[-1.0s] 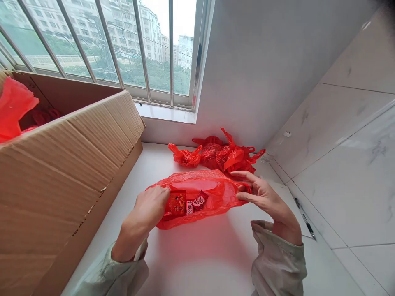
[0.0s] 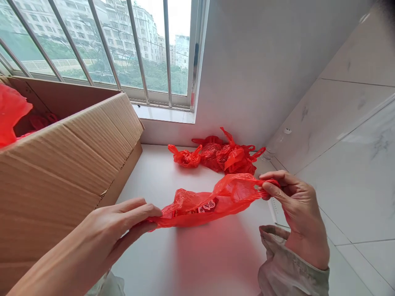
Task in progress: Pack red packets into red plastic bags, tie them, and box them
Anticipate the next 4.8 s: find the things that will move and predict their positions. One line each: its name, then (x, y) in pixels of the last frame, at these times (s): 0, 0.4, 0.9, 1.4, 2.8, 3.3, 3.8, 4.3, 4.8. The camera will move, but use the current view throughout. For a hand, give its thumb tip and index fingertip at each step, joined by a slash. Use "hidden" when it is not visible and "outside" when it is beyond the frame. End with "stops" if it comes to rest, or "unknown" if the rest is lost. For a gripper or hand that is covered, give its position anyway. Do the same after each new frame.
red plastic bag with red packets: (207, 204) (201, 213) (200, 215) (198, 229) (236, 204) (220, 209) (222, 233) (215, 232) (214, 233)
left hand: (154, 217)/(161, 222) (136, 172)/(134, 183) (151, 180)/(148, 187) (138, 286)/(180, 221) (230, 219)/(231, 242) (212, 200)/(195, 178) (233, 226)/(224, 246) (218, 202)/(211, 234) (223, 249)/(223, 238)
right hand: (263, 181)/(263, 176) (287, 172)/(290, 172) (268, 178)/(270, 175) (244, 230)/(235, 182) (270, 171)/(270, 170) (254, 187)/(251, 183) (232, 215)/(211, 211) (226, 196)/(222, 195) (237, 232)/(224, 216)

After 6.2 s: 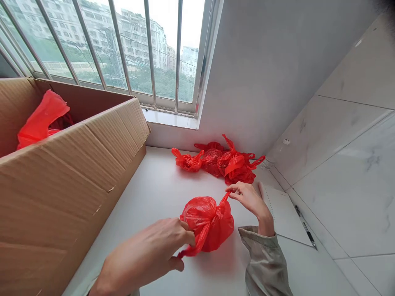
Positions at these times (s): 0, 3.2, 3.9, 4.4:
red plastic bag with red packets: (208, 222) outside stops
red plastic bag with candies: (188, 161) (183, 178) (185, 192) (189, 188)
left hand: (173, 254)/(184, 259) (161, 235)/(178, 214) (181, 196)/(182, 192) (166, 179)/(167, 180)
right hand: (228, 194)/(224, 193) (198, 181)/(191, 176) (192, 194)/(191, 192) (216, 190)/(215, 189)

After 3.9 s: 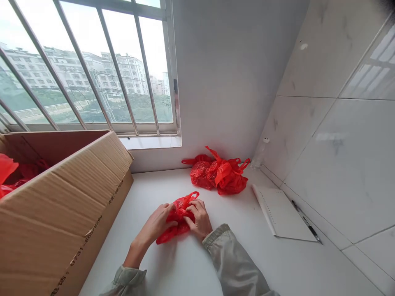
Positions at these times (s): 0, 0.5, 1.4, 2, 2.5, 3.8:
red plastic bag with candies: (179, 216) (180, 211) (183, 213) (169, 223) (170, 224) (179, 226)
left hand: (174, 222)/(175, 217) (155, 207)/(158, 207) (162, 214)/(162, 220) (153, 207)/(159, 210) (131, 220)/(142, 201) (179, 227)/(180, 239)
right hand: (187, 216)/(185, 214) (210, 206)/(210, 205) (213, 190)/(209, 190) (190, 212)/(183, 216) (184, 219)/(195, 234) (191, 241)/(191, 218)

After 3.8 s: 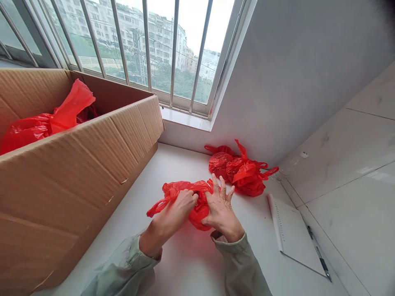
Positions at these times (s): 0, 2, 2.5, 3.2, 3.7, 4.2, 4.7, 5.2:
red and white wrapped candy: hidden (193, 198) (193, 201) (193, 204) (194, 196) (197, 194) (194, 193) (194, 207)
right hand: (199, 218)/(203, 198) (208, 211)/(210, 212) (213, 201)/(209, 205) (216, 202)/(210, 205) (195, 207)/(190, 199) (202, 190)/(198, 197) (201, 195)/(200, 197) (198, 216)/(192, 215)

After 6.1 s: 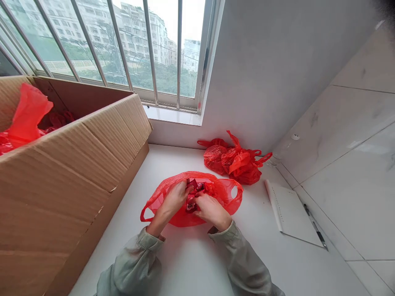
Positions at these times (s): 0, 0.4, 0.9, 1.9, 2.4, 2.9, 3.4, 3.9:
red and white wrapped candy: (191, 204) (192, 192) (196, 192) (193, 202) (188, 208) stops
left hand: (193, 186)/(189, 192) (197, 187)/(192, 188) (197, 196)/(198, 188) (193, 195)/(195, 198) (196, 197)/(190, 204) (203, 201)/(198, 200) (200, 200)/(200, 202) unknown
right hand: (195, 212)/(190, 208) (206, 184)/(199, 188) (203, 182)/(207, 185) (201, 199)/(199, 192) (213, 192)/(202, 188) (205, 197)/(200, 196) (206, 199)/(201, 198) (205, 198)/(203, 198)

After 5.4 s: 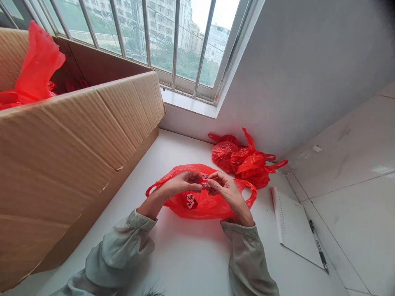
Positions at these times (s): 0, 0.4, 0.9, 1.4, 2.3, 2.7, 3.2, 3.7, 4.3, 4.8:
small red wrapped candy: (205, 184) (204, 186) (205, 184) (214, 179) (198, 200) (198, 200) (198, 200) (198, 200) (198, 200) hidden
dark red and white wrapped candy: (204, 178) (204, 178) (204, 178) (204, 178) (200, 184) (203, 188) (205, 180) (209, 186) (207, 186) (205, 190)
right hand: (207, 180)/(208, 183) (205, 188)/(206, 185) (204, 186)/(206, 185) (211, 181)/(213, 182) (207, 193)/(200, 184) (211, 198)/(206, 188) (211, 183)/(212, 176) (212, 192)/(217, 196) (211, 186)/(215, 196) (210, 185)/(219, 196)

